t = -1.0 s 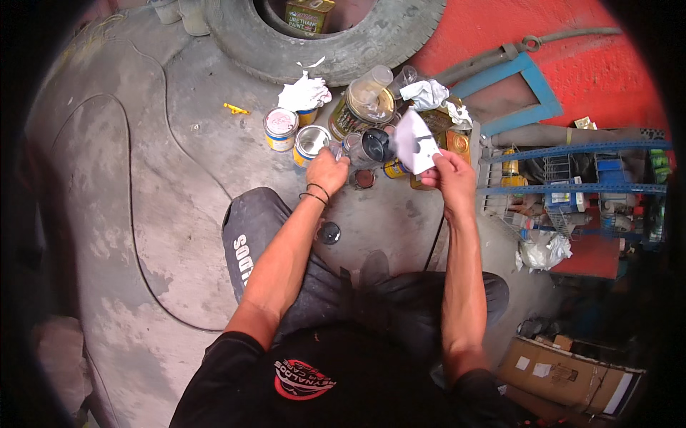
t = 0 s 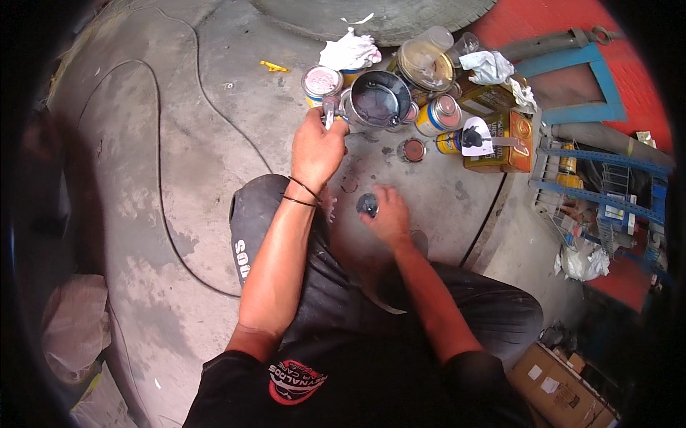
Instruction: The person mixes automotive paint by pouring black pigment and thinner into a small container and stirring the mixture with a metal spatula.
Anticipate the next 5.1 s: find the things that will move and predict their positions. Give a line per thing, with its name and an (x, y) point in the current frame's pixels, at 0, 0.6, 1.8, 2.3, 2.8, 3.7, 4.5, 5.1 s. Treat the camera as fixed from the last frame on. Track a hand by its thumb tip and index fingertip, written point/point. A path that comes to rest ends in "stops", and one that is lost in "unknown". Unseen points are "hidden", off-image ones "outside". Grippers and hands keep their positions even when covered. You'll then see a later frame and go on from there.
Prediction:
metal spray gun with paint cup: (360, 105) (358, 101) (380, 107) (392, 115) (433, 174) (366, 142) (361, 151) (384, 154)
round spray gun cup lid: (368, 204) (435, 82) (403, 97) (412, 104) (491, 182) (409, 107) (392, 107) (424, 113)
crumpled white rag: (349, 51) (349, 51) (349, 51) (349, 51) (349, 51) (353, 112) (330, 150) (361, 54)
left hand: (340, 123)/(329, 115) (334, 118)/(320, 109) (364, 119)/(342, 114) (378, 127)/(357, 123) (402, 133)/(391, 101) (360, 115)/(357, 96) (343, 113)/(358, 111) (354, 55)/(321, 40)
right hand: (367, 213)/(376, 186) (420, 98)/(463, 75) (448, 108)/(525, 65) (368, 188)/(390, 157) (402, 198)/(426, 170) (362, 179)/(371, 146) (369, 197)/(361, 164) (385, 196)/(382, 165)

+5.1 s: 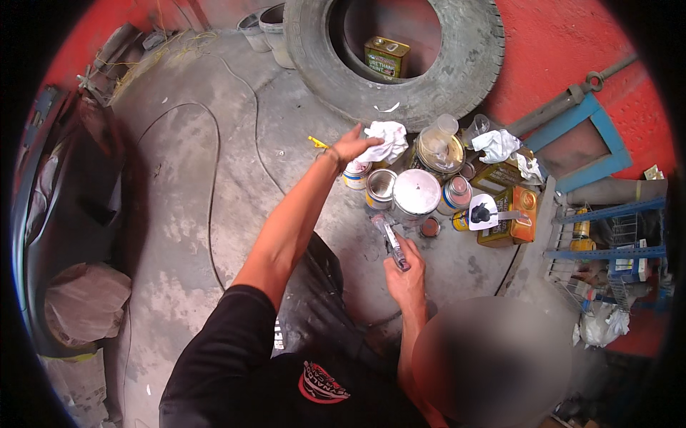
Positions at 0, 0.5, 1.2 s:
metal spray gun with paint cup: (394, 226) (389, 225) (398, 247)
round spray gun cup lid: (416, 190) (407, 195) (406, 222)
left hand: (380, 141)/(356, 125) (321, 256)/(315, 229) (325, 264)/(318, 239)
right hand: (392, 260)/(392, 235) (381, 244)/(387, 222) (391, 266)/(392, 253)

